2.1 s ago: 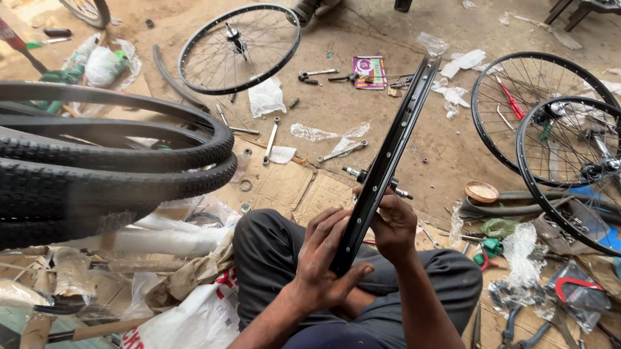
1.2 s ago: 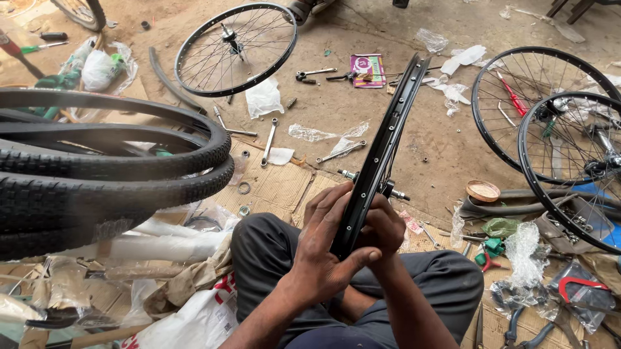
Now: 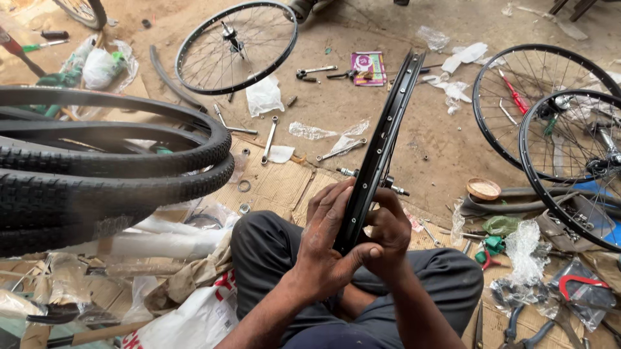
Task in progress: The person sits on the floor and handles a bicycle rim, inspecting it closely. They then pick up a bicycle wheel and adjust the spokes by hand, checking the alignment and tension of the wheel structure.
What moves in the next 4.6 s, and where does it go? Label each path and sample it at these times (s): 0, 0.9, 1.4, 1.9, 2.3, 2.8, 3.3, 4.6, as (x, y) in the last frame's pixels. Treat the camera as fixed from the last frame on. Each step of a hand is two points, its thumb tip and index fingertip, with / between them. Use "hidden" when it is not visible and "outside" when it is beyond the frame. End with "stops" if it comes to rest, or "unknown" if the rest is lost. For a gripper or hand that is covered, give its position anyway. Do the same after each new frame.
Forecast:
left hand: (380, 250)/(350, 186) (373, 259)/(348, 204) (375, 256)/(342, 197) (378, 265)/(345, 196) (383, 258)/(352, 198) (377, 263)/(343, 201) (372, 260)/(343, 200) (375, 255)/(345, 195)
right hand: (353, 231)/(367, 231) (357, 243)/(365, 222) (364, 213)/(351, 209) (355, 231)/(364, 233) (367, 208)/(365, 198) (346, 227)/(348, 220) (358, 239)/(347, 217) (363, 222)/(354, 208)

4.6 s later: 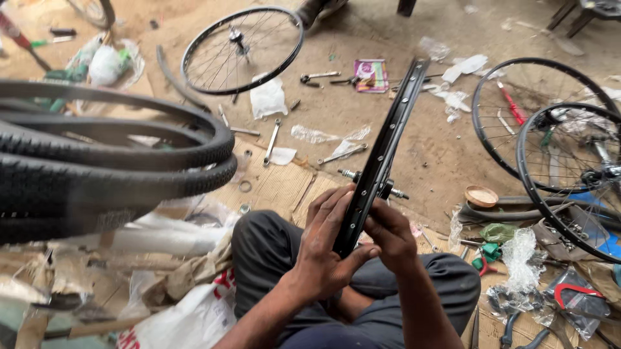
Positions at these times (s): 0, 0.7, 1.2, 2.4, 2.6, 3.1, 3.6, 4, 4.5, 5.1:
round metal spoke wrench: hidden hidden hidden (374, 216) (374, 216) hidden hidden hidden hidden (411, 190)
left hand: (377, 252)/(350, 192) (376, 257)/(350, 199) (384, 260)/(357, 197) (378, 257)/(363, 199) (376, 254)/(358, 197) (378, 255)/(353, 185) (385, 258)/(361, 194) (382, 259)/(357, 194) (380, 263)/(356, 197) (354, 191)/(362, 156)
right hand: (365, 220)/(356, 207) (349, 231)/(358, 217) (354, 217)/(360, 203) (352, 213)/(357, 205) (364, 224)/(369, 206) (359, 227)/(356, 201) (352, 227)/(367, 226) (369, 236)/(366, 215) (349, 226)/(347, 217) (390, 200)/(395, 178)

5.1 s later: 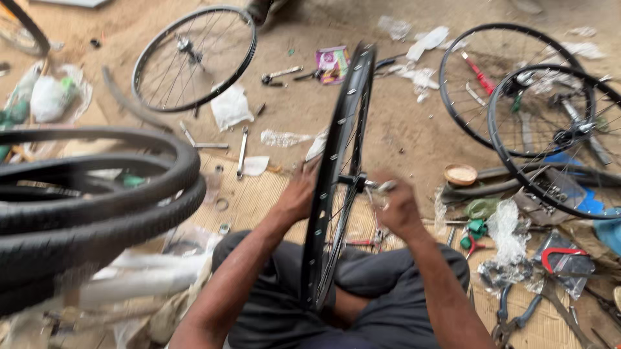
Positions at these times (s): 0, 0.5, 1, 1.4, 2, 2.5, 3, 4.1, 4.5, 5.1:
black spoked bicycle wheel: (344, 179) (363, 176) (371, 180) (367, 180) (365, 181) (364, 179) (357, 159) (542, 57) (466, 43) (542, 143)
round metal spoke wrench: (386, 185) hidden hidden hidden hidden (385, 171) hidden (524, 118) (456, 157) (373, 204)
left hand: (331, 194)/(332, 157) (360, 184)/(339, 161) (340, 156)/(341, 148) (338, 154)/(336, 151) (338, 152)/(334, 150) (337, 180)/(337, 149) (382, 204)/(357, 156) (237, 225)/(222, 215) (234, 245)/(221, 241) (199, 142)/(191, 143)
right hand: (367, 198)/(369, 176) (373, 176)/(382, 186) (390, 155)/(381, 164) (378, 173)/(376, 179) (387, 164)/(377, 167) (385, 164)/(377, 169) (365, 210)/(351, 211) (502, 116)/(504, 124) (470, 88)/(475, 92) (373, 208)/(370, 209)

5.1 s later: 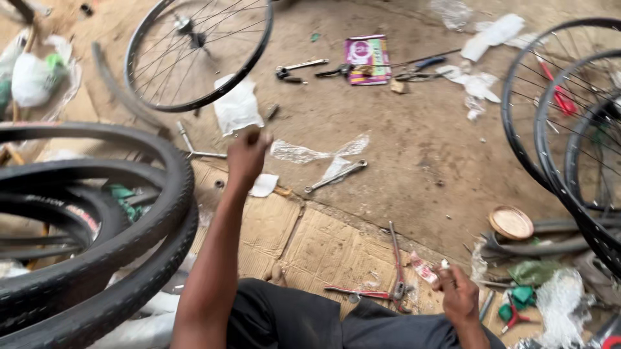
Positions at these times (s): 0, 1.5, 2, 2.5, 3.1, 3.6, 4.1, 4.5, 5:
black spoked bicycle wheel: (196, 37) (456, 154) outside outside outside outside outside outside outside
small white plastic bag: (238, 105) (501, 220) outside outside outside outside outside outside outside
round metal spoke wrench: (444, 265) (506, 296) hidden hidden hidden hidden hidden hidden outside
left hand: (270, 137)/(260, 133) (356, 45)/(344, 52) (414, 259)/(417, 224) (392, 325)/(392, 288) (382, 328)/(383, 298) (388, 333)/(390, 304) (382, 340)/(384, 308) outside outside/(456, 320)
right hand: (443, 270)/(437, 268) (507, 297)/(500, 292) outside outside outside outside outside outside outside

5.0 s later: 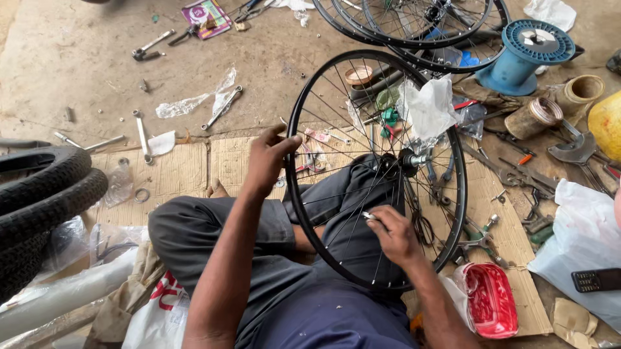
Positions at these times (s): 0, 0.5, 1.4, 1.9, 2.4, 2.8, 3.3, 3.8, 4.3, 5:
black spoked bicycle wheel: (396, 163) (388, 160) (384, 153) (395, 154) (392, 151) (391, 158) (395, 156) (391, 154) (381, 149) (389, 154)
small white plastic bag: (430, 109) (446, 91) (368, 82) (319, 133) (312, 142) (313, 143) (203, 154) stops
round metal spoke wrench: (368, 216) (355, 187) (407, 153) (434, 136) (302, 208) (306, 212) (306, 210) (297, 219) (303, 221) (306, 231)
left hand: (295, 137)/(287, 132) (300, 231)/(301, 239) (304, 226)/(304, 227) (285, 173)/(271, 157) (286, 183)/(273, 170) (282, 155)/(281, 144) (263, 168)/(264, 161) (287, 168)/(273, 149) (286, 170)/(277, 161) (284, 174)/(276, 164)
right hand: (369, 220)/(370, 215) (358, 194)/(360, 188) (408, 143)/(405, 148) (430, 138)/(428, 142) (312, 207)/(309, 206) (314, 213)/(312, 210) (315, 213)/(309, 207) (301, 229)/(297, 222) (311, 231)/(305, 221) (313, 228)/(302, 221)

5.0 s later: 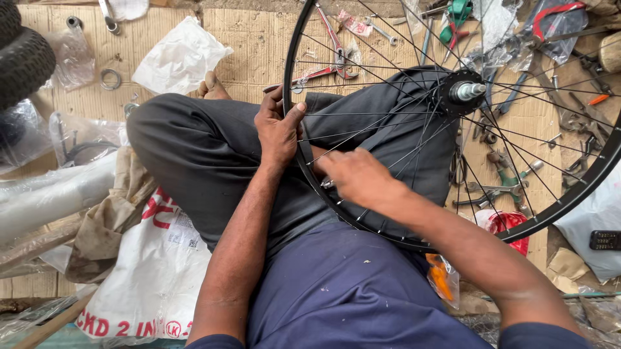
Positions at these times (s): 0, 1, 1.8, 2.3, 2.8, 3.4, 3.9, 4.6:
black spoked bicycle wheel: (461, 93) (463, 83) (460, 82) (460, 83) (460, 86) (458, 87) (461, 84) (466, 71)
round metal spoke wrench: (328, 181) (339, 185) (339, 175) (336, 177) (338, 181) (338, 183) (345, 190) (348, 188)
left hand: (304, 104)/(291, 86) (304, 114)/(286, 96) (303, 112)/(289, 95) (305, 111)/(290, 94) (307, 110)/(291, 92) (307, 111)/(293, 93) (305, 102)/(290, 73) (307, 100)/(290, 71)
right hand: (336, 177)/(323, 168) (351, 196)/(335, 181) (339, 188)/(344, 173) (340, 182)/(344, 174) (344, 196)/(342, 187) (347, 193)/(347, 181) (355, 201)/(347, 191) (355, 186)/(348, 178)

